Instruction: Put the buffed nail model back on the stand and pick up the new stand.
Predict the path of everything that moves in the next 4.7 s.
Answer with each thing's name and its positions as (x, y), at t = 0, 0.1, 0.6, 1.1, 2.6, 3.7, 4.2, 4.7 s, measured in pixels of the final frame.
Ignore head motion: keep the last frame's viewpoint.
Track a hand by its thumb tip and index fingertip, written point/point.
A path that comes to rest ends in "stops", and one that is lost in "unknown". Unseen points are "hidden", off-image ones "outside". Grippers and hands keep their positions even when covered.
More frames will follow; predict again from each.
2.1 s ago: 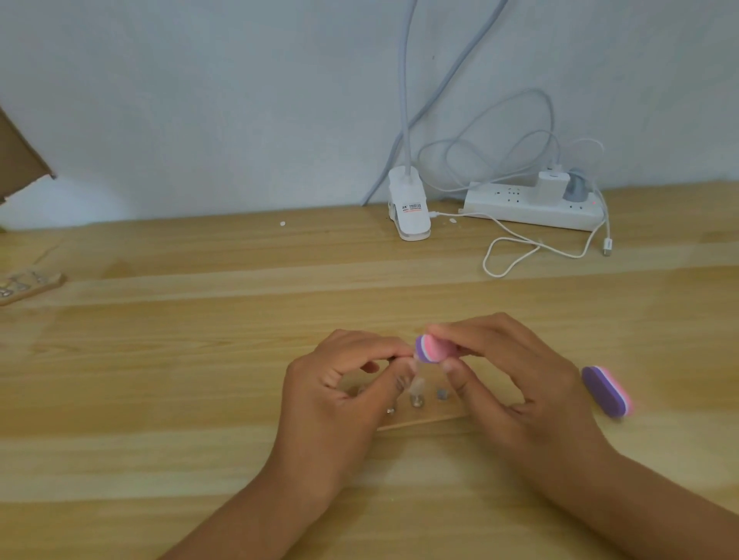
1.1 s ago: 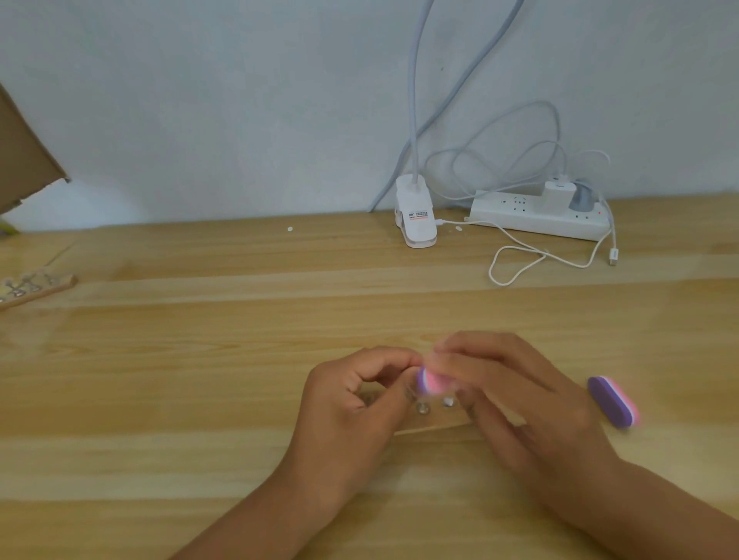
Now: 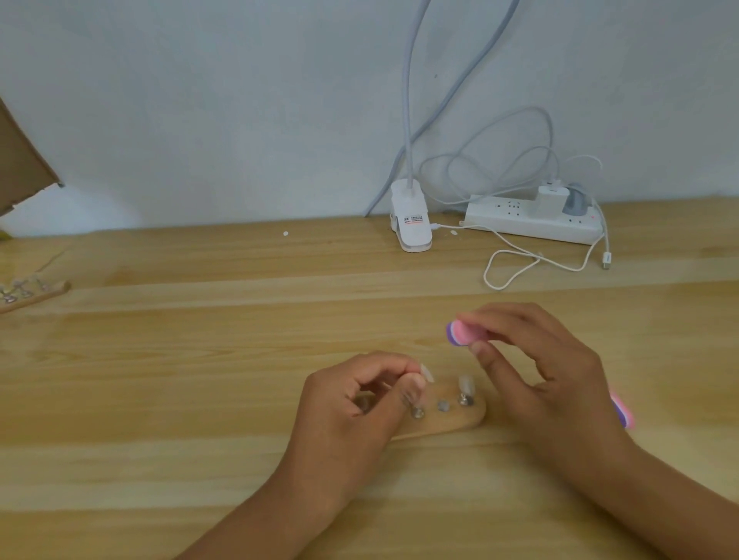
pink and purple nail buffer: (466, 333) (454, 345) (433, 373) (432, 378) (452, 343) (427, 379) (472, 324) (467, 325)
false nail on metal peg: (424, 376) (415, 367) (412, 365) hidden (427, 379) hidden (432, 387) (458, 401)
left hand: (419, 379)/(428, 384) (413, 371)/(423, 371) (408, 365)/(427, 377) (415, 370)/(438, 385) (422, 370)/(439, 388) (428, 383)/(429, 366) (428, 388)/(432, 376) (468, 412)/(461, 399)
right hand: (475, 343)/(459, 320) (467, 355)/(450, 327) (449, 373)/(434, 352) (452, 373)/(435, 351) (464, 346)/(448, 325) (455, 374)/(427, 347) (482, 337)/(465, 316) (473, 338)/(460, 311)

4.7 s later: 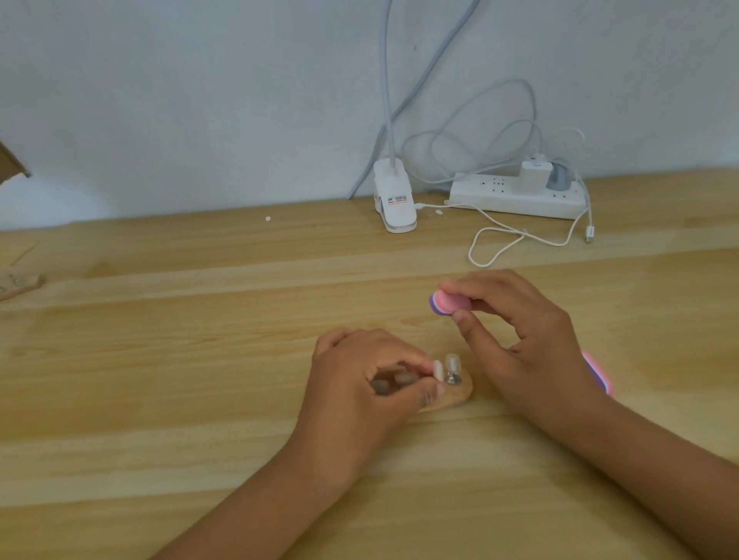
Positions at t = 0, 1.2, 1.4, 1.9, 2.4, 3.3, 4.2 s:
pink and purple nail buffer: (450, 301) (447, 308) (447, 307) (447, 308) (451, 304) (419, 299) (408, 318)
false nail on metal peg: (438, 374) (428, 401) stops
false nail on metal peg: (454, 369) (454, 369) (454, 369) (451, 402) (378, 320) (386, 317) (391, 334)
left hand: (452, 387)/(444, 374) (437, 411)/(444, 386) (466, 417)/(450, 386) (457, 380)/(466, 395) (382, 328)/(393, 322) (386, 322)/(399, 327) (393, 337)/(402, 338)
right hand: (457, 315)/(443, 288) (451, 320)/(439, 293) (452, 320)/(440, 293) (454, 320)/(440, 293) (452, 315)/(442, 297) (424, 308)/(410, 286) (411, 330)/(396, 307)

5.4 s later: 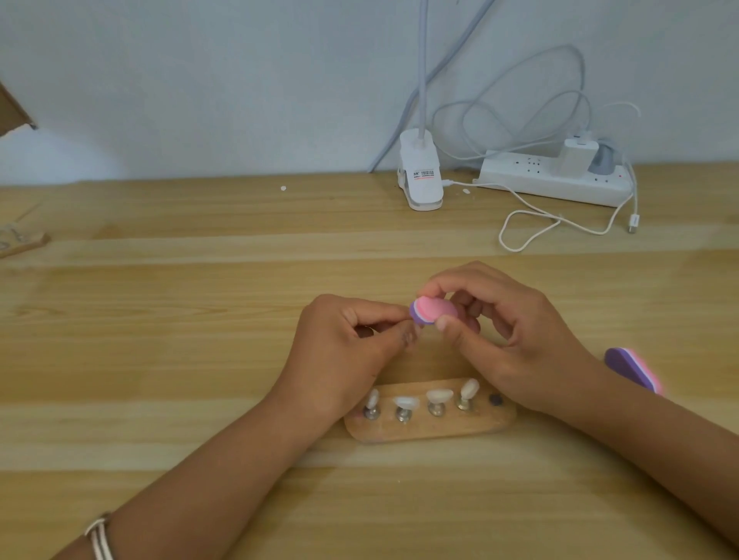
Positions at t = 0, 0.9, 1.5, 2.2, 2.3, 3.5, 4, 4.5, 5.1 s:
pink and purple nail buffer: (433, 311) (436, 312) (438, 306) (435, 307) (444, 293) (429, 318) (429, 317) (434, 303) (427, 318)
false nail on metal peg: (413, 327) (417, 326) (420, 324) (419, 324) (421, 313) hidden hidden (411, 311) (410, 314)
left hand: (418, 326)/(428, 326) (420, 330)/(429, 318) (417, 328)/(430, 318) (429, 317)/(448, 314) (426, 316)/(445, 318) (412, 316)/(421, 346) (414, 310)/(417, 349) (410, 313)/(420, 349) (417, 314)/(425, 352)
right hand: (436, 322)/(420, 303) (441, 318)/(418, 300) (442, 315)/(419, 294) (442, 313)/(422, 295) (448, 306)/(431, 286) (441, 320)/(420, 302) (436, 321)/(419, 302) (436, 316)/(425, 296) (435, 323)/(420, 304)

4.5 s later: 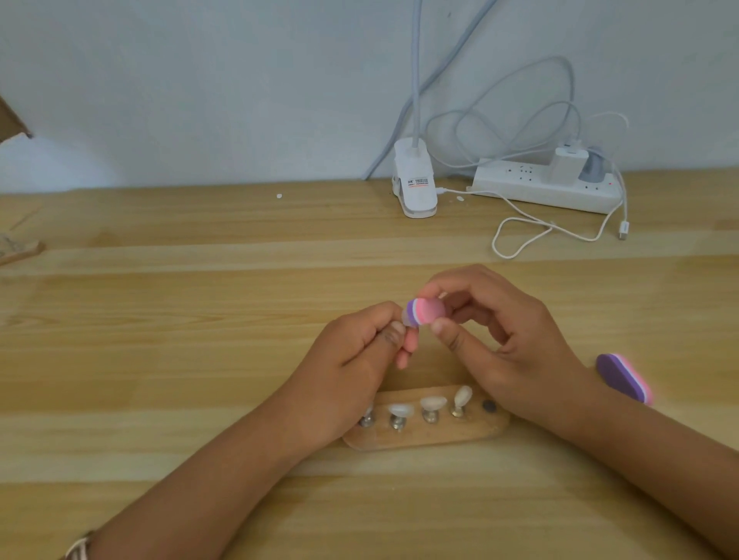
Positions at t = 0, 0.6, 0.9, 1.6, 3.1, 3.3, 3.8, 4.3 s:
pink and purple nail buffer: (427, 311) (421, 325) (428, 311) (446, 290) (428, 312) (421, 325) (426, 314) (421, 322)
left hand: (404, 320)/(414, 356) (411, 321)/(419, 359) (406, 325)/(428, 357) (396, 310)/(409, 343) (411, 322)/(417, 360) (405, 329)/(414, 362) (411, 328)/(418, 363) (410, 331)/(428, 335)
right hand: (430, 323)/(419, 303) (429, 330)/(414, 312) (435, 324)/(422, 306) (448, 303)/(438, 278) (445, 313)/(423, 288) (439, 319)/(415, 301) (441, 317)/(416, 294) (432, 325)/(411, 298)

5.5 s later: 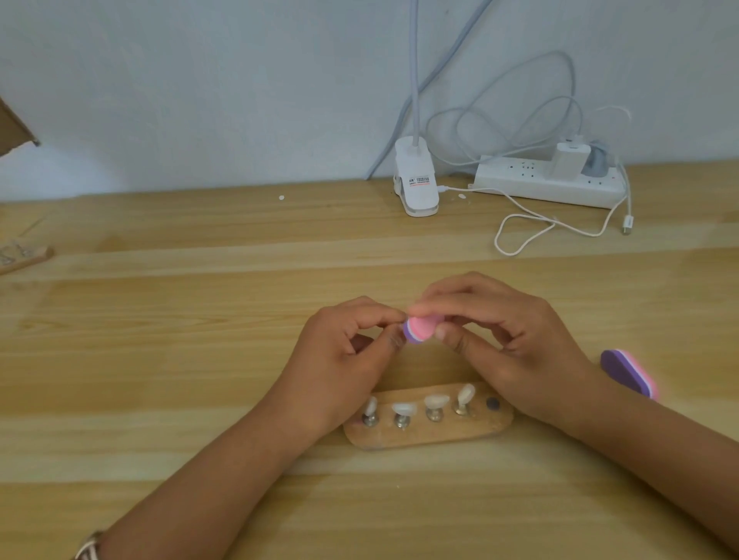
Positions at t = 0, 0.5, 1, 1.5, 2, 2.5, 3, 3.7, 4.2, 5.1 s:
pink and purple nail buffer: (423, 328) (428, 316) (442, 296) (427, 320) (431, 313) (431, 314) (445, 290) (424, 323) (424, 321) (429, 311)
left hand: (404, 327)/(421, 326) (405, 325)/(422, 325) (404, 322)/(420, 328) (401, 322)/(419, 325) (404, 321)/(421, 327) (402, 317)/(421, 329) (401, 318)/(421, 330) (413, 324)/(428, 345) (415, 323)/(429, 348) (417, 324)/(426, 336)
right hand: (436, 326)/(412, 304) (440, 322)/(415, 298) (447, 311)/(430, 284) (442, 325)/(418, 303) (441, 321)/(419, 297) (441, 324)/(422, 297) (448, 305)/(440, 276) (440, 328)/(417, 303) (441, 325)/(417, 301) (440, 316)/(417, 292)

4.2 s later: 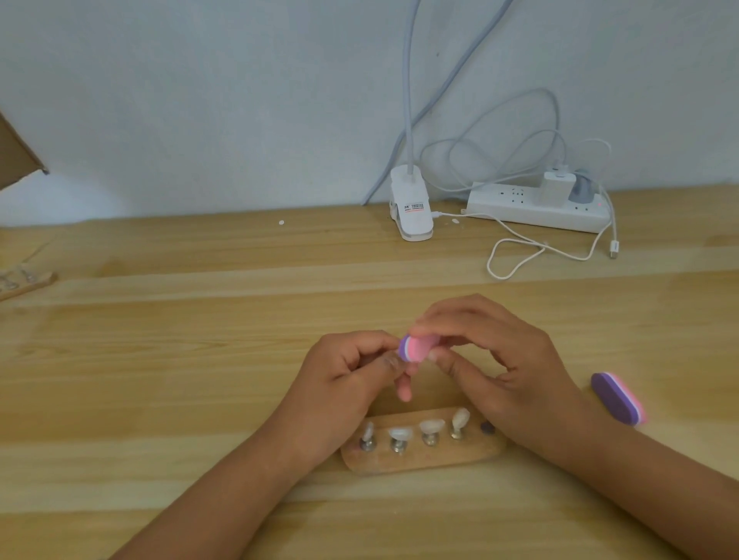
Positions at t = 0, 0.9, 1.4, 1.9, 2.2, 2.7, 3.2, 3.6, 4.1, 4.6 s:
pink and purple nail buffer: (419, 346) (424, 336) (422, 341) (427, 339) (420, 344) (422, 341) (406, 358) (419, 339) (416, 348) (412, 357)
false nail on metal peg: hidden (411, 354) (404, 352) (407, 351) (408, 355) (404, 350) (401, 347) (398, 344) (397, 342) (394, 338)
left hand: (410, 349)/(424, 373) (412, 349)/(421, 361) (409, 347)/(421, 344) (409, 351)/(418, 344) (409, 351)/(422, 342) (403, 347)/(416, 343) (405, 348)/(419, 357) (399, 346)/(413, 367) (400, 345)/(418, 363) (396, 337)/(410, 360)

